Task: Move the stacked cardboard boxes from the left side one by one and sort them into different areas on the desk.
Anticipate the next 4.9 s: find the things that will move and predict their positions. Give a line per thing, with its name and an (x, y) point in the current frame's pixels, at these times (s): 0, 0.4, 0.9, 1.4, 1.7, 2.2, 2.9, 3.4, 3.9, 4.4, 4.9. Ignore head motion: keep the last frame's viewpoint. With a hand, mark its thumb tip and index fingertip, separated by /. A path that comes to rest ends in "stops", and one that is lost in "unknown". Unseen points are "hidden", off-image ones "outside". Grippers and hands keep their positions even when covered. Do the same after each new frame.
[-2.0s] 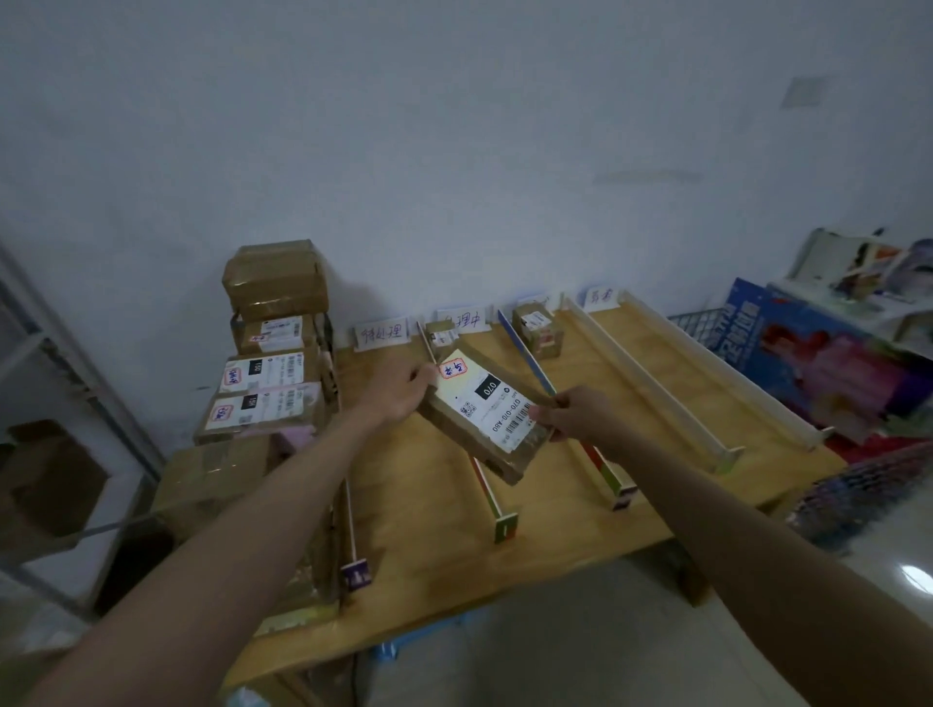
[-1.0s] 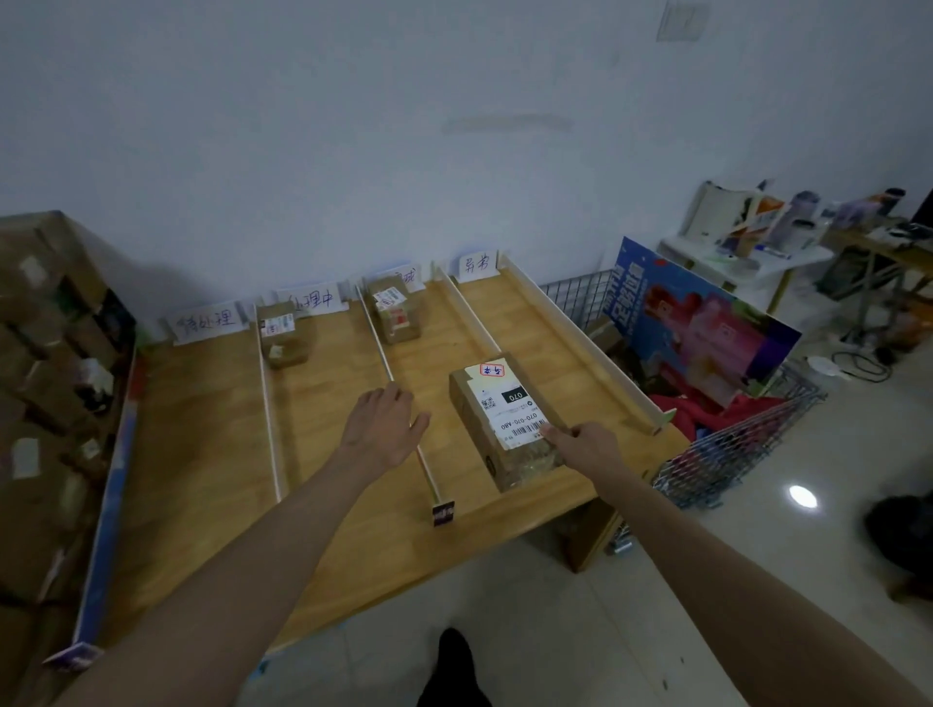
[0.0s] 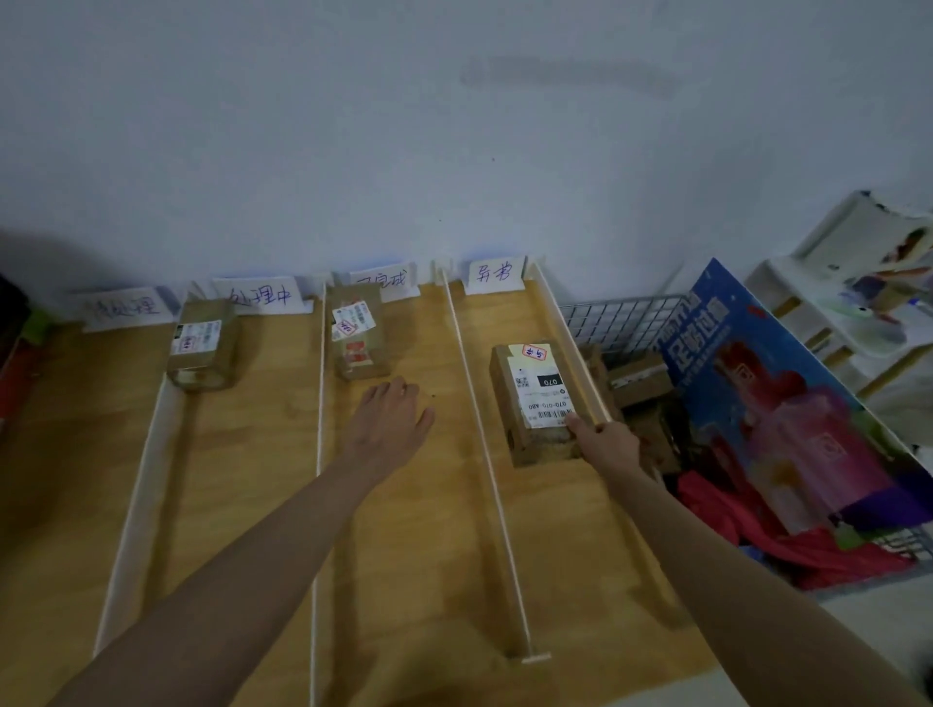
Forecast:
flat cardboard box with yellowish-white label: (534, 401) (511, 347) (484, 336) (485, 326) stops
left hand: (431, 403)/(414, 388) (445, 351)/(425, 335) (437, 351)/(417, 338) (419, 357)/(400, 347) (339, 371)/(313, 355) outside outside outside outside outside outside
right hand: (569, 413)/(579, 439) (542, 344)/(547, 365) (503, 331)/(514, 355) (506, 318)/(516, 316) (450, 336)/(456, 315) (89, 550)/(113, 485) outside outside outside outside outside

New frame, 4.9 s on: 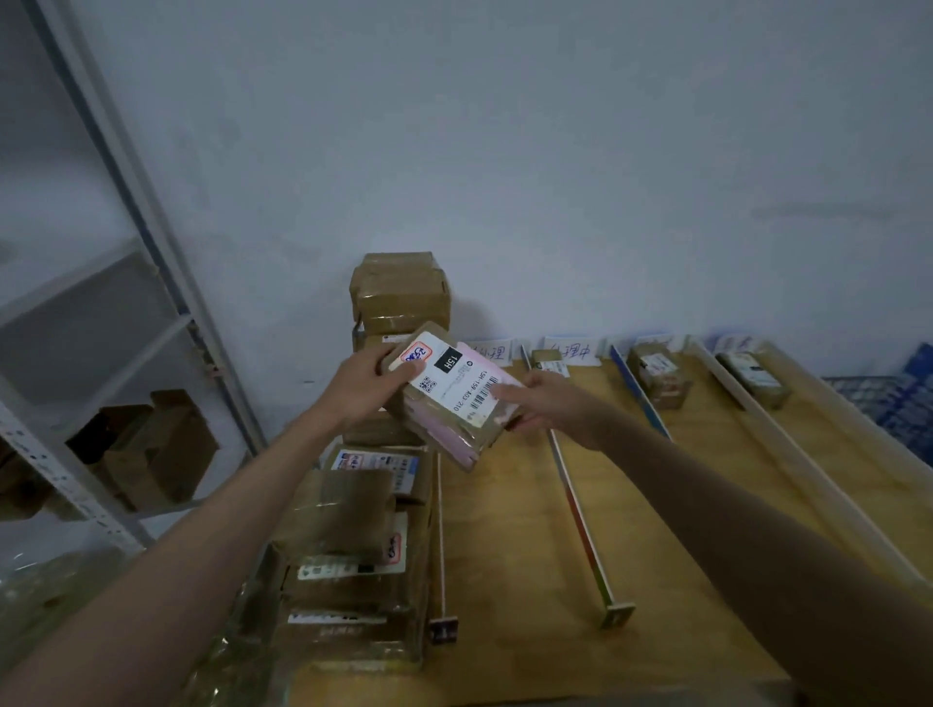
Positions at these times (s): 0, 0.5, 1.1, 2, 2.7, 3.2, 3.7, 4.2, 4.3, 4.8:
cardboard box with pink patch: (453, 394) (612, 435) (853, 476) (806, 400) (727, 368) (699, 373) stops
left hand: (421, 359)/(416, 350) (570, 367)/(555, 385) (767, 451)/(728, 434) (741, 388)/(714, 387) (707, 360)/(683, 364) (684, 374)/(663, 375) (692, 353)/(668, 353) (707, 376)/(677, 367) (705, 389)/(671, 382) (674, 450)/(629, 443)
right hand: (492, 392)/(501, 400) (649, 438)/(654, 461) (905, 485)/(904, 514) (837, 398)/(837, 421) (747, 365)/(748, 380) (716, 372)/(721, 388) (751, 338)/(750, 334) (772, 361)/(759, 349) (771, 366)/(756, 357) (735, 394)/(711, 378)

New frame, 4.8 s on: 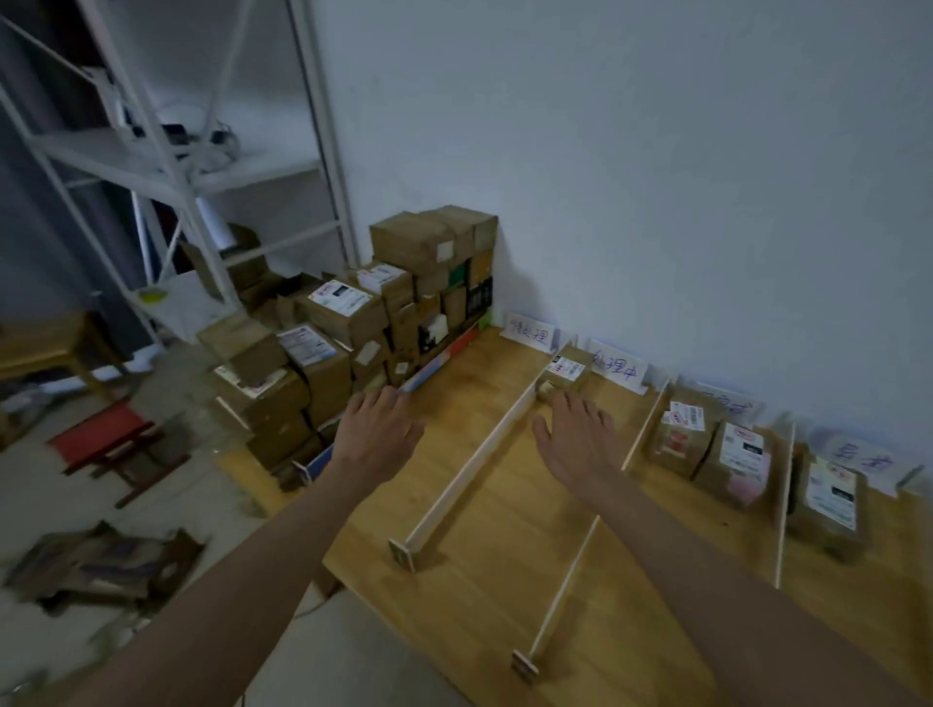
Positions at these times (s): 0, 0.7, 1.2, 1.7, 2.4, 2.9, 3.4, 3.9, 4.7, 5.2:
small cardboard box with 070 label: (242, 347) (242, 347) (239, 345) (227, 314) (283, 280) (289, 288) (333, 341) (394, 419) (543, 483) (574, 443)
left hand: (422, 416)/(405, 395) (202, 367)/(193, 354) (200, 343)/(195, 355) (218, 292)/(217, 314) (236, 255)/(252, 273) (259, 271)/(274, 285) (285, 313)/(296, 327) (343, 378)/(360, 365) (476, 434)/(475, 419) (508, 406)/(501, 396)
right hand: (539, 412)/(551, 394) (314, 357)/(333, 346) (261, 329)/(280, 324) (226, 314)/(244, 303) (274, 266)/(290, 273) (278, 277)/(289, 282) (321, 335)/(333, 340) (387, 418)/(398, 420) (551, 482)/(552, 486) (582, 438)/(581, 445)

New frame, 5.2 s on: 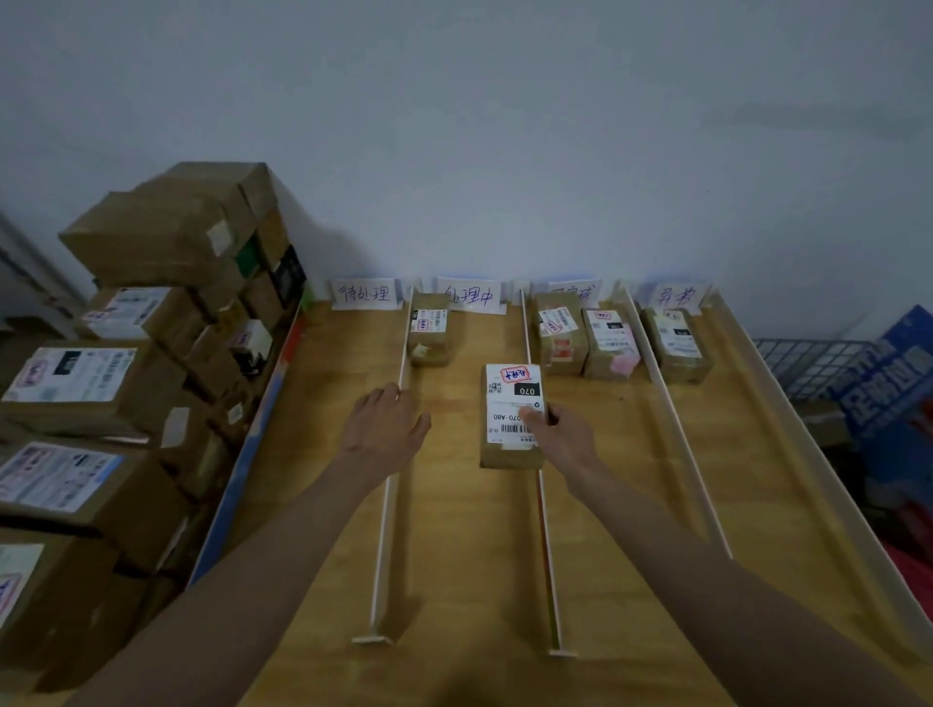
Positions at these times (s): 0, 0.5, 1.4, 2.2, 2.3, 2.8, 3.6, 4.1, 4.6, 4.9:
small cardboard box with 070 label: (513, 414) (491, 338) (477, 333) stops
cardboard box marked 4-1-3: (153, 236) (153, 236) (153, 236) (153, 236) (153, 236) (153, 236) (176, 243) (188, 233) (195, 226) (183, 245)
left hand: (425, 410)/(406, 399) (428, 333)/(415, 329) (419, 321)/(407, 308) (244, 473)/(221, 438) (183, 491)/(166, 467) outside (40, 220)/(39, 221) (73, 208)/(83, 228) (29, 204)/(43, 167) (9, 180)/(41, 208)
right hand: (524, 407)/(522, 413) (495, 331)/(498, 343) (477, 313)/(483, 297) (392, 424)/(403, 395) (353, 431)/(366, 398) (161, 375)/(195, 357) (157, 221)/(212, 222) (169, 201)/(199, 224) (189, 189)/(226, 226) (113, 216)/(200, 207)

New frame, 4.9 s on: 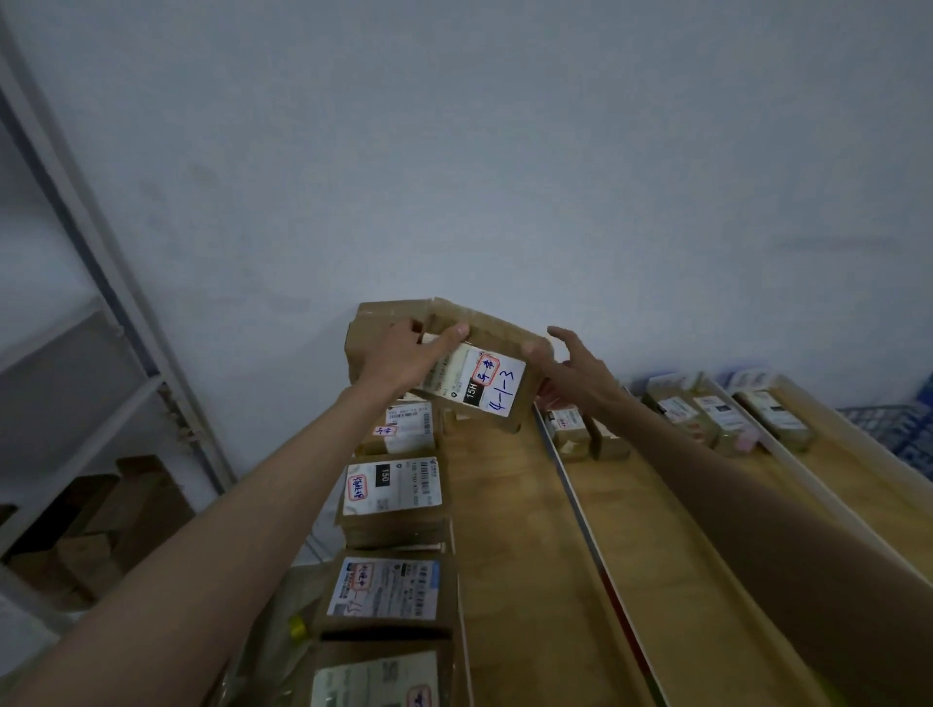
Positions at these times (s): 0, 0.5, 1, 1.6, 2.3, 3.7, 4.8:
cardboard box marked 4-1-3: (478, 366) (519, 411) (708, 516) outside outside (871, 398) (832, 404)
left hand: (469, 325)/(445, 344) (512, 370)/(493, 359) (646, 473)/(618, 440) (919, 579)/(866, 540) outside/(893, 493) (861, 420)/(827, 415) (820, 431)/(793, 433)
right hand: (527, 345)/(545, 334) (547, 426)/(567, 432) (743, 526)/(765, 560) outside outside (887, 395)/(888, 422) (840, 404)/(855, 416)

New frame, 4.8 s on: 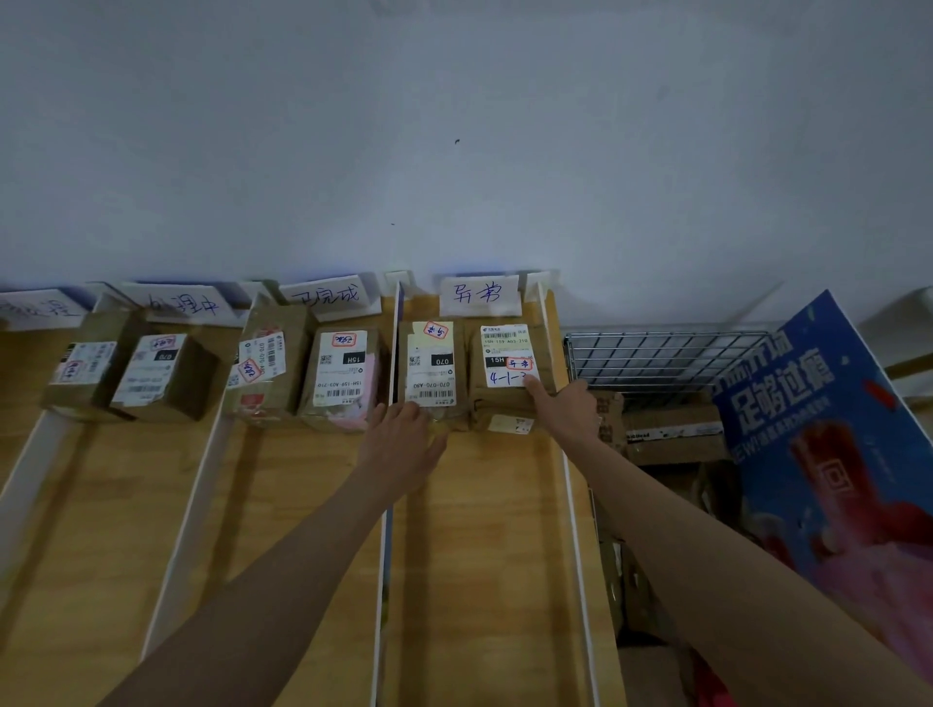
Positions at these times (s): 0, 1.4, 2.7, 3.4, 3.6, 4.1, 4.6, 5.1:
left hand: (443, 431)/(426, 418) outside outside outside outside outside outside outside
right hand: (525, 376)/(568, 387) (33, 638)/(93, 542) outside outside outside outside outside outside

